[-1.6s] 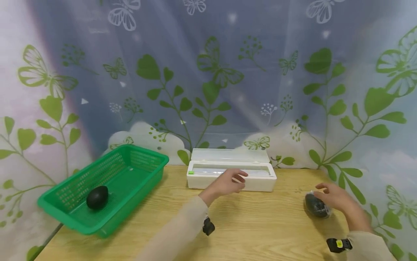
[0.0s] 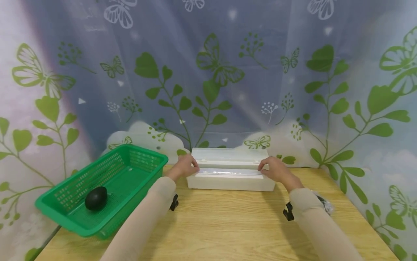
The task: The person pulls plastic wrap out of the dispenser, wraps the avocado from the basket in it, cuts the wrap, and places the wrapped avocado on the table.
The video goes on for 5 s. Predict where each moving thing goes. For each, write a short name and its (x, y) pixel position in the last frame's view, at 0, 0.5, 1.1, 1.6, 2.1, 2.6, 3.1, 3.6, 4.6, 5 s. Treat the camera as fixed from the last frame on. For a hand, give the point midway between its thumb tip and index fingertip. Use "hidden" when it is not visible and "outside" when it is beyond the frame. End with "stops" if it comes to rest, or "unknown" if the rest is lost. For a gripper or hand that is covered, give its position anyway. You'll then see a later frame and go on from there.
clear plastic wrap sheet: (229, 171) (229, 168) (228, 164) (228, 161) (229, 159) (230, 154) (228, 150) (229, 145) (232, 138) (233, 135)
left hand: (199, 167) (200, 162) (199, 156) (198, 151) (197, 146) (195, 139) (193, 129) (192, 119) (190, 103) (189, 99)
right hand: (257, 169) (260, 162) (260, 156) (262, 151) (265, 147) (266, 138) (268, 127) (270, 118) (279, 106) (282, 101)

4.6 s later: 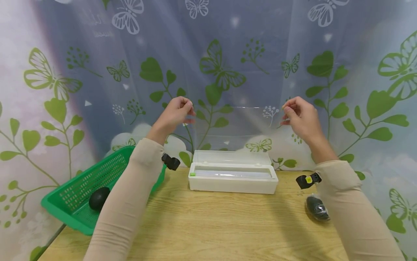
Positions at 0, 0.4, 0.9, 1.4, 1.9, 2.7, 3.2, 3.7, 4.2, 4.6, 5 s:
clear plastic wrap sheet: (235, 138) (235, 135) (236, 142) (237, 155) (236, 177) (237, 206) (236, 209) (234, 213) (234, 216) stops
left hand: (193, 106) (192, 102) (191, 113) (191, 135) (190, 161) (196, 201) (198, 212) (198, 217) (199, 224) (200, 227) (198, 229)
right hand: (279, 109) (283, 105) (287, 121) (293, 147) (291, 181) (283, 216) (277, 221) (272, 224) (271, 237) (272, 243) (272, 245)

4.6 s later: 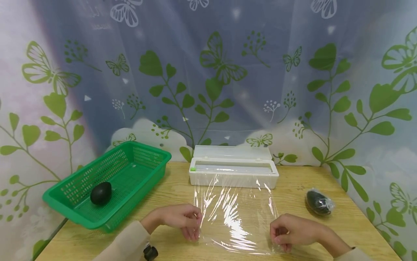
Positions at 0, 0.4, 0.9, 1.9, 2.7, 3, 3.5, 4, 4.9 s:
left hand: (200, 222) (198, 224) (196, 230) (195, 238) (196, 226) (193, 212) (179, 194) (152, 176) (122, 180)
right hand: (272, 237) (272, 238) (272, 240) (276, 249) (263, 217) (259, 202) (267, 178) (271, 162) (269, 164)

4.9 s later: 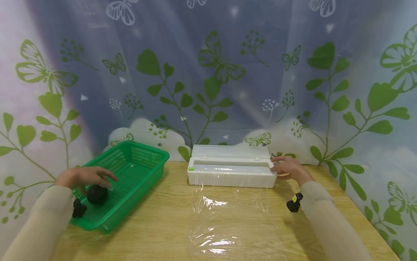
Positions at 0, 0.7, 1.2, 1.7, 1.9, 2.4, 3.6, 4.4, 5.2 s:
bare dark avocado: (97, 194) (101, 192) (106, 191) (111, 189) (112, 188) (114, 188) (128, 165) (165, 176) (189, 189)
left hand: (119, 180) (111, 181) unknown

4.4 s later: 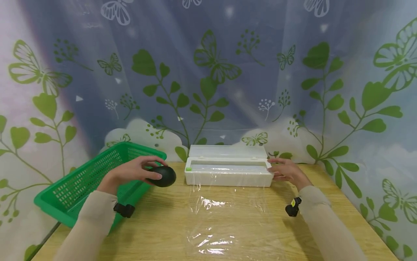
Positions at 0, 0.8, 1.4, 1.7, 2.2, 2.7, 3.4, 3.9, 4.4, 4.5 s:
bare dark avocado: (162, 176) (185, 190) (199, 198) (204, 200) (211, 206) (217, 211) (224, 217) (229, 218) stops
left hand: (167, 169) (190, 183) (203, 190) (208, 193) (214, 198) (220, 203) (227, 209) (232, 210) stops

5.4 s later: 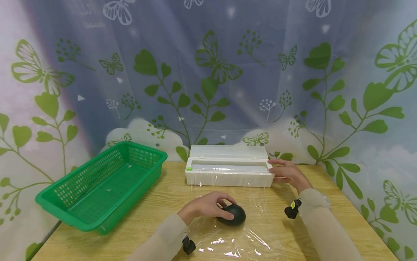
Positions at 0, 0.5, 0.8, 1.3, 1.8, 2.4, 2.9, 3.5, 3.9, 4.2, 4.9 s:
left hand: (233, 206) (231, 204) (225, 201) (218, 198) (208, 200) (199, 213) (195, 228) (190, 226) (193, 236) (189, 244) (193, 236)
right hand: (265, 164) (265, 164) (265, 164) (265, 164) (270, 166) (270, 189) (273, 216) (280, 232) (274, 239) (274, 240) (274, 224)

